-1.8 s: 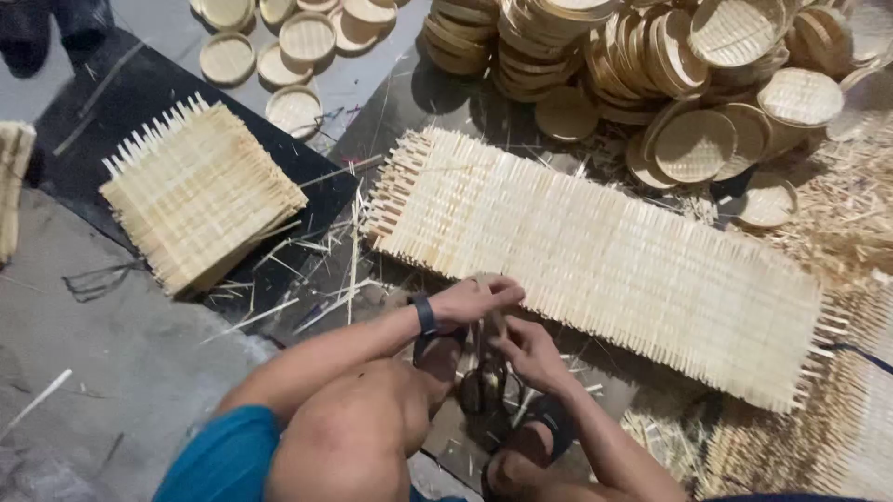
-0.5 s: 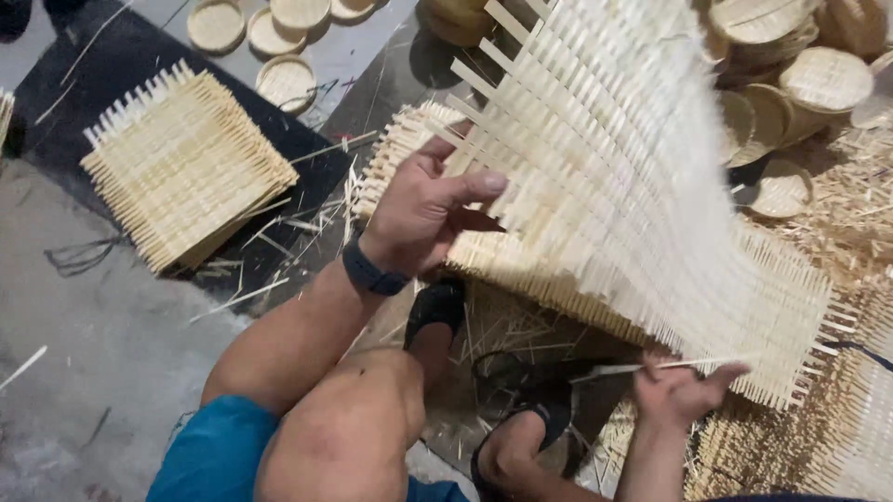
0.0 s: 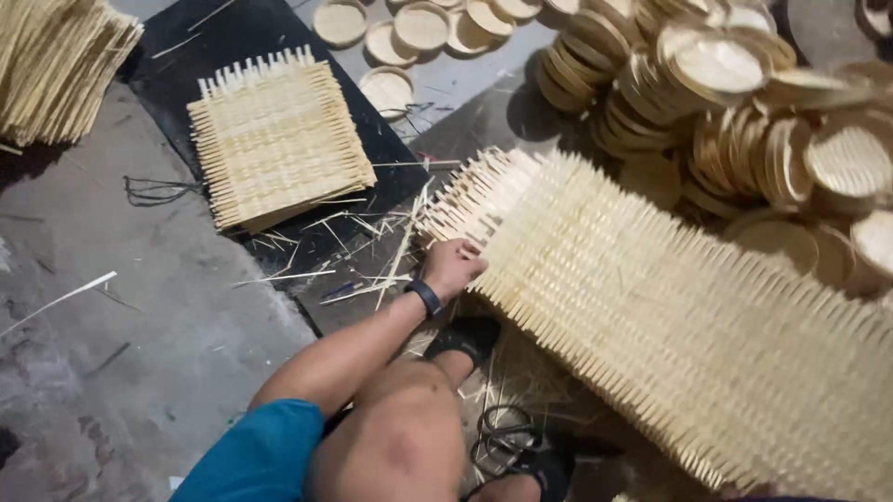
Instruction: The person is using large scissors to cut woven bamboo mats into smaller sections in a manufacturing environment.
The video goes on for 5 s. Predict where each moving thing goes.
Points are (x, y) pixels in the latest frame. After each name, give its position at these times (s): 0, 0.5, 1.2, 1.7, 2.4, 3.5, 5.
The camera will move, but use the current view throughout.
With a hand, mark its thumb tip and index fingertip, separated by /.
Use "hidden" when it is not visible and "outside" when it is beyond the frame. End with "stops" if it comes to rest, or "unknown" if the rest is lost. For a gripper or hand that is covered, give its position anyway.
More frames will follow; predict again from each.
long woven bamboo mat: (698, 328) (671, 347) (659, 336) (655, 349) (647, 331) (655, 339) (695, 312)
thin bamboo measuring stick: (699, 479) (701, 466) (689, 454) (736, 468) (548, 381) (516, 374) hidden
left hand: (484, 263)/(480, 255) (474, 248)/(463, 230) (469, 253)/(460, 245) (473, 257)/(468, 256) (484, 255)/(457, 209) (490, 263)/(502, 252) (500, 262)/(491, 250)

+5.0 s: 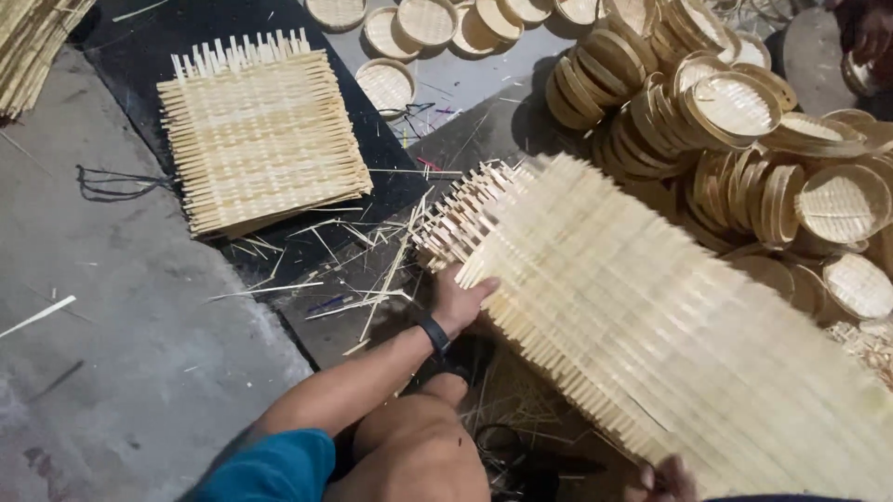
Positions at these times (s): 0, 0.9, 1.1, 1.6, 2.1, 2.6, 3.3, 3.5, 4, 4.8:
long woven bamboo mat: (684, 342) (626, 341) (624, 342) (628, 345) (612, 347) (620, 346) (611, 353) (612, 348) (614, 355) (628, 358)
large black scissors: (513, 460) (513, 460) (513, 460) (513, 460) (513, 460) (513, 460) (513, 460) (509, 458) (522, 469) (556, 395)
thin bamboo measuring stick: hidden (630, 438) (632, 442) (630, 442) (624, 441) (545, 318) (488, 294) (492, 291) (495, 294) (507, 277)
left hand: (498, 282)/(487, 268) (467, 277)/(440, 260) (470, 280)/(450, 263) (482, 277)/(456, 247) (485, 281)/(474, 276) (479, 308)/(490, 288) (483, 283)/(476, 284) (485, 279)/(475, 279) (490, 283)/(478, 272) (501, 265)/(491, 261)

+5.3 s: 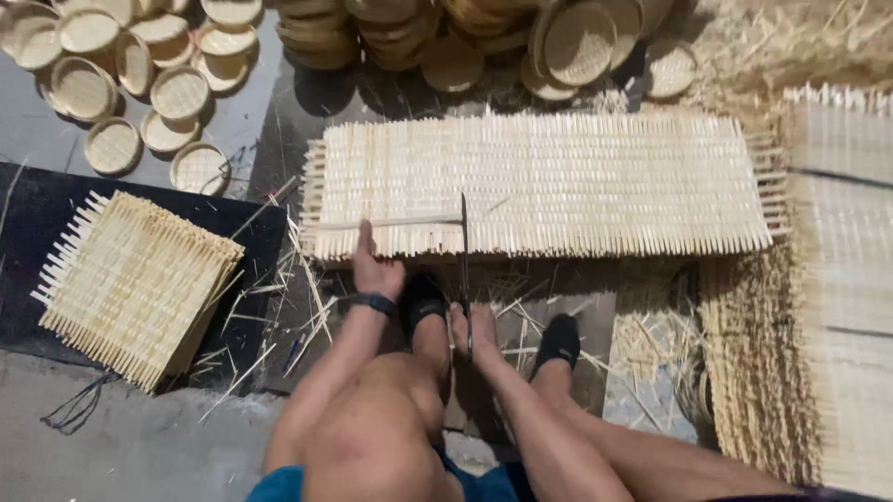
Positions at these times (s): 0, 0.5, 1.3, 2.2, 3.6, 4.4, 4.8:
long woven bamboo mat: (537, 185) (532, 195) (542, 198) (545, 195) (596, 206) stops
large black scissors: (465, 279) (461, 266) (466, 257) (480, 256) (468, 212) (482, 331) (478, 332)
thin bamboo measuring stick: (391, 223) (388, 237) (388, 250) (396, 247) (384, 248) (291, 260) (369, 249)
square woven bamboo piece: hidden hidden hidden hidden (384, 210) (295, 175) (446, 161)
left hand: (371, 226)/(380, 225) (418, 240)/(419, 239) (418, 246)/(420, 246) (420, 248)/(424, 245) (412, 249)/(421, 245) (347, 277)/(353, 264) (409, 286)/(409, 271)
right hand: (452, 303)/(456, 317) (452, 293)/(451, 320) (459, 287)/(459, 302) (467, 285)/(465, 303) (467, 246)/(467, 256) (486, 365)/(518, 349) (410, 311)/(425, 286)

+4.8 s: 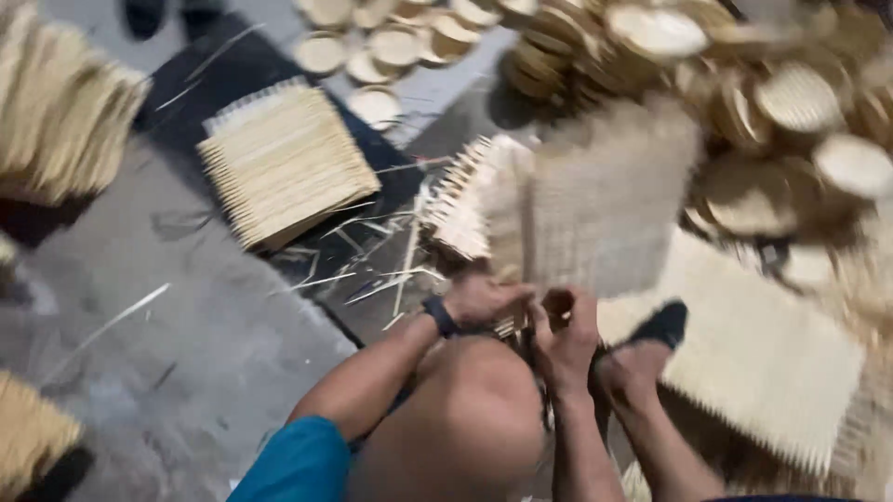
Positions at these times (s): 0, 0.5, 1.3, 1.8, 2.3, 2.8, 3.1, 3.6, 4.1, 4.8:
long woven bamboo mat: (726, 349) (726, 349) (726, 349) (726, 349) (688, 299) (723, 307) (802, 211) (576, 284) (586, 284) (574, 256)
large black scissors: (535, 366) (537, 365) (537, 365) (537, 365) (537, 365) (537, 365) (537, 365) (537, 365) (537, 365) (552, 355)
thin bamboo measuring stick: (529, 237) (581, 278) (639, 281) (724, 305) (773, 334) outside outside (600, 282) (505, 268) (522, 261)
square woven bamboo piece: (593, 209) (281, 171) (287, 181) stops
left hand: (517, 288)/(518, 277) (246, 219)/(233, 208) (413, 240)/(404, 240) (547, 313)/(554, 305) (575, 277)/(540, 251) (638, 267)/(624, 268) (717, 200)/(701, 200) (484, 254)/(466, 234) (484, 254)/(479, 245) (485, 243)/(480, 244)
right hand: (532, 303)/(557, 289) (578, 344)/(588, 337) (630, 347)/(623, 342) (680, 368)/(685, 364) (722, 384)/(725, 380) (849, 430)/(854, 430) outside (638, 335)/(644, 324) (546, 286)/(547, 279) (544, 366)/(561, 365)

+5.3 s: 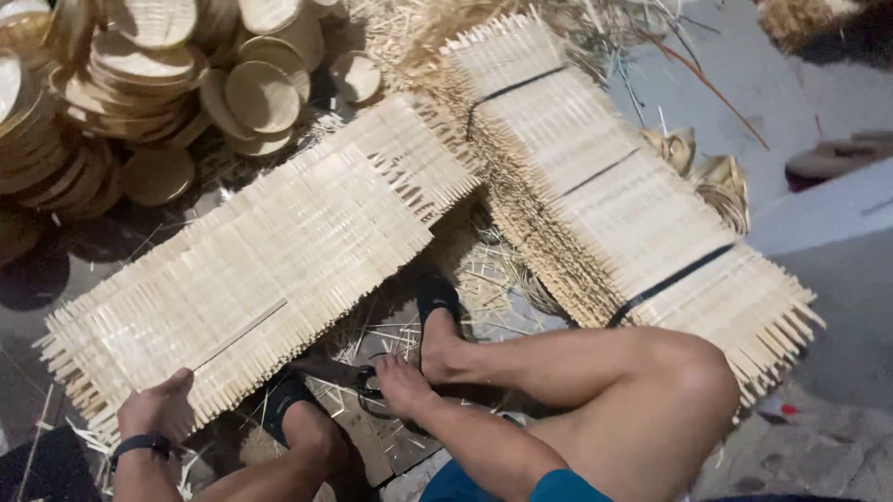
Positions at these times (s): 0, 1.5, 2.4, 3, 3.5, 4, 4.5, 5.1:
long woven bamboo mat: (244, 286) (277, 264) (281, 269) (289, 275) (289, 278) (286, 273) (289, 291) (298, 295)
large black scissors: (356, 378) (391, 402) (388, 403) (342, 359) (344, 371) (342, 362) (338, 352) (369, 371)
thin bamboo measuring stick: (237, 336) (213, 335) (218, 334) (226, 347) (225, 345) (224, 343) (240, 355) (240, 355)
left hand: (180, 370)/(174, 383) (156, 367)/(157, 364) (157, 370)/(162, 365) (170, 383)/(168, 375) (169, 382)/(164, 368) (172, 382)/(163, 369) (156, 400)/(96, 365) (309, 354)/(302, 342)
right hand: (390, 392)/(384, 366) (398, 446)/(400, 435) (388, 435)/(385, 429) (342, 391)/(349, 394) (347, 406)/(349, 408) (346, 392)/(357, 399) (336, 388)/(353, 389) (359, 401)/(370, 395)

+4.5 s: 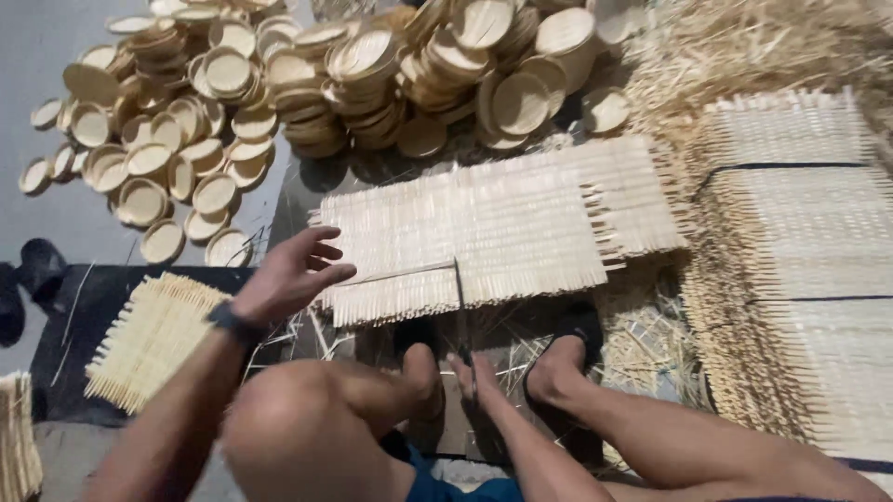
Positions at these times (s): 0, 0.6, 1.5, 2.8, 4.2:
long woven bamboo mat: (460, 244) (456, 266) (456, 259) (539, 243) (539, 243)
large black scissors: (463, 328) (480, 358) (462, 321) (470, 275) (484, 354)
square woven bamboo piece: hidden hidden hidden (398, 280) (372, 245)
left hand: (352, 269)/(332, 233) (441, 318)/(440, 306) (422, 309)/(427, 314) (426, 320)/(430, 320) (406, 294)/(417, 284)
right hand: (449, 354)/(460, 365) (461, 376)/(471, 379) (454, 346)/(459, 352) (468, 296)/(468, 307) (488, 372)/(503, 354)

